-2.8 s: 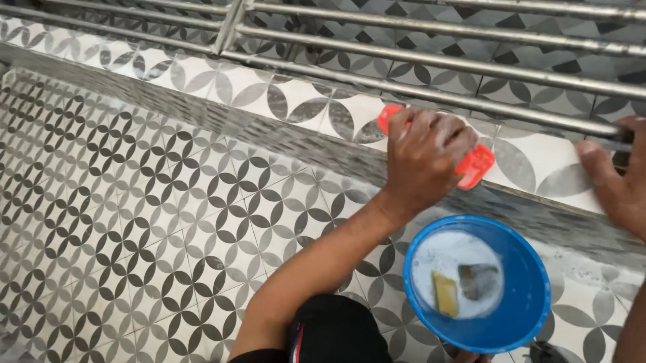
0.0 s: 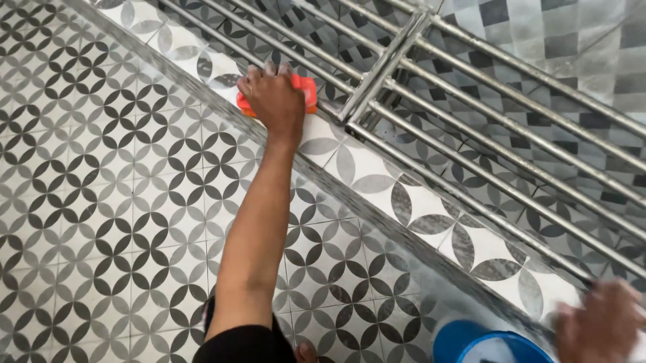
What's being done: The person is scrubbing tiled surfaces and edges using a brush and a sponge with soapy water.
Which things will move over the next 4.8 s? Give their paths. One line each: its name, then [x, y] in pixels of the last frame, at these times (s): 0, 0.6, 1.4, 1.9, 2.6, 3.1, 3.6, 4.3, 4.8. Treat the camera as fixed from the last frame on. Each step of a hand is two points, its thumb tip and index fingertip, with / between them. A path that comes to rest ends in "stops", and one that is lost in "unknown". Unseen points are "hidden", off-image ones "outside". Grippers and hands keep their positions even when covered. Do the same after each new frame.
orange-red scrub brush: [278, 96] [324, 138] [386, 63] [383, 79] [376, 86] [366, 106] [399, 55] [391, 75] [418, 35]
left hand: [291, 83]/[289, 73] [346, 141]/[338, 105] [393, 77]/[387, 29] [388, 95]/[382, 56] [383, 101]/[377, 64] [371, 119]/[373, 81] [405, 69]/[403, 36] [398, 84]/[388, 51] [428, 47]/[413, 27]

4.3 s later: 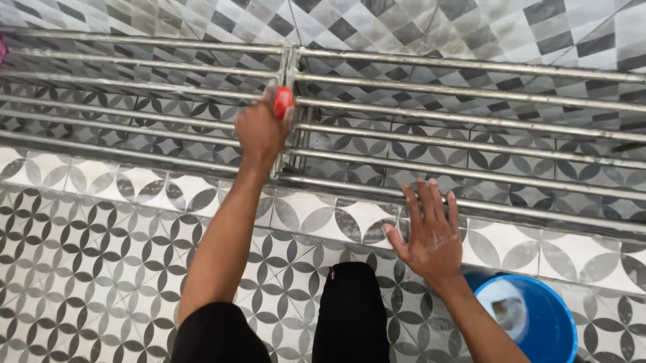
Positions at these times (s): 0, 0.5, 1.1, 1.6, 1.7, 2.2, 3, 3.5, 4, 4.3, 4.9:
orange-red scrub brush: [282, 104] [291, 57] [295, 61] [410, 68] [388, 64] [329, 63] [329, 49] [403, 64] [316, 45] [281, 63] [273, 110]
left hand: [291, 109]/[268, 85] [304, 63]/[283, 52] [312, 47]/[290, 55] [424, 78]/[405, 64] [396, 75]/[380, 58] [348, 70]/[338, 58] [344, 61]/[354, 55] [426, 76]/[427, 75] [320, 66]/[314, 44] [300, 54]/[276, 52] [286, 88]/[261, 98]

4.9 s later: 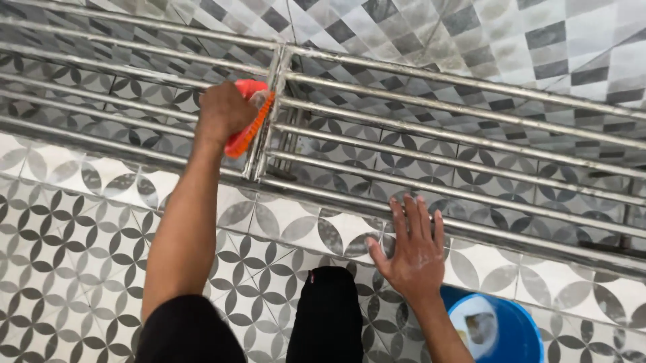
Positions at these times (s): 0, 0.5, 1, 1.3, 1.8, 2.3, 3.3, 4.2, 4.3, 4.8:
orange-red scrub brush: [248, 117] [251, 84] [242, 121] [241, 116] [236, 160] [244, 173] [349, 215] [257, 206] [295, 204] [280, 205]
left hand: [263, 95]/[236, 103] [265, 69]/[233, 72] [264, 124]/[231, 129] [263, 116]/[230, 124] [259, 158]/[226, 165] [266, 173]/[234, 173] [364, 224]/[331, 210] [278, 208]/[247, 194] [308, 212]/[281, 187] [289, 216]/[283, 185]
right hand: [369, 238]/[394, 201] [371, 231]/[395, 196] [369, 232]/[392, 198] [368, 232]/[392, 198] [367, 235]/[391, 201] [369, 240]/[391, 207] [393, 241]/[403, 211] [397, 263]/[410, 226] [397, 261]/[410, 225] [392, 255]/[405, 227]

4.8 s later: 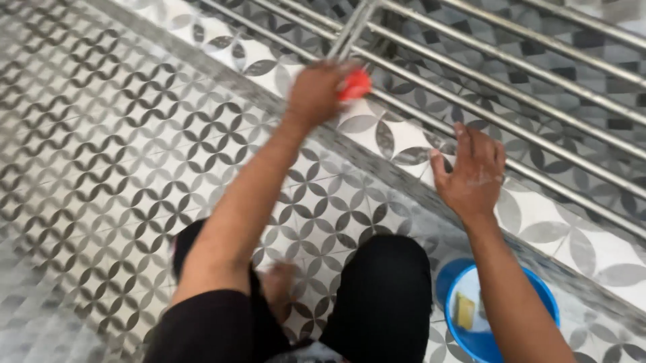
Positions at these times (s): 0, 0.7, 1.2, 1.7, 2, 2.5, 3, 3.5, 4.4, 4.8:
orange-red scrub brush: [348, 87] [315, 44] [392, 114] [356, 80] [335, 60] [313, 99] [298, 82] [304, 89] [311, 94] [332, 125]
left hand: [351, 103]/[358, 65] [325, 55]/[312, 24] [409, 131]/[423, 95] unknown
right hand: [435, 153]/[459, 127] [420, 137]/[441, 122] [433, 141]/[444, 123] [435, 126]/[445, 121] [435, 125]/[443, 122] [435, 124]/[444, 116] [449, 130]/[456, 119] [449, 128]/[456, 117] [462, 135]/[458, 119] [471, 136]/[466, 119]

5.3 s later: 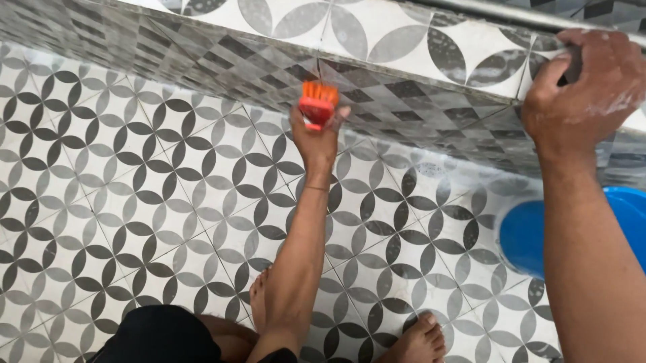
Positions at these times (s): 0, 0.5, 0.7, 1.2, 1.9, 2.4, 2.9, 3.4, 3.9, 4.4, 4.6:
orange-red scrub brush: [318, 105] [348, 84] [376, 106] [326, 123] [445, 125] [430, 157] [449, 155] [491, 129] [399, 147] [316, 128] [369, 145]
left hand: [347, 108]/[316, 100] [379, 98]/[331, 85] [388, 118]/[347, 101] [337, 122]/[319, 122] [471, 139]/[415, 117] [446, 168]/[419, 153] [463, 163]/[437, 150] [511, 152]/[464, 132] [407, 152]/[390, 144] [323, 134]/[300, 126] [376, 154]/[351, 149]
right hand: [576, 78]/[563, 62] [571, 82]/[563, 62] [580, 82]/[568, 60] [579, 80]/[573, 59] [580, 86]/[584, 60] [577, 88]/[581, 66] [597, 84]/[600, 62] [590, 76]/[608, 54] [588, 82]/[594, 59] [592, 88]/[596, 63] [591, 88]/[600, 63]

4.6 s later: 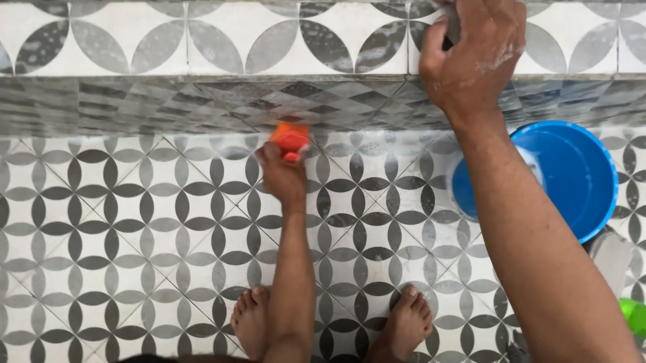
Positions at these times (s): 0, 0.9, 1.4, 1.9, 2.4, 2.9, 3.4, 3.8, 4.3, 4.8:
orange-red scrub brush: [291, 140] [325, 132] [237, 149] [236, 146] [224, 157] outside outside outside outside outside
yellow and green sponge: hidden [512, 177] [532, 130] [556, 72] outside outside outside outside outside outside
left hand: [301, 147]/[274, 149] [314, 144]/[312, 137] [245, 158]/[226, 159] [253, 157]/[231, 162] [235, 158]/[203, 151] outside [557, 28]/outside outside [567, 9]/outside [431, 46]/outside
right hand: [453, 30]/[450, 3] [593, 94]/[575, 112] [484, 177]/[501, 142] [526, 106]/[587, 35] outside outside outside outside outside outside

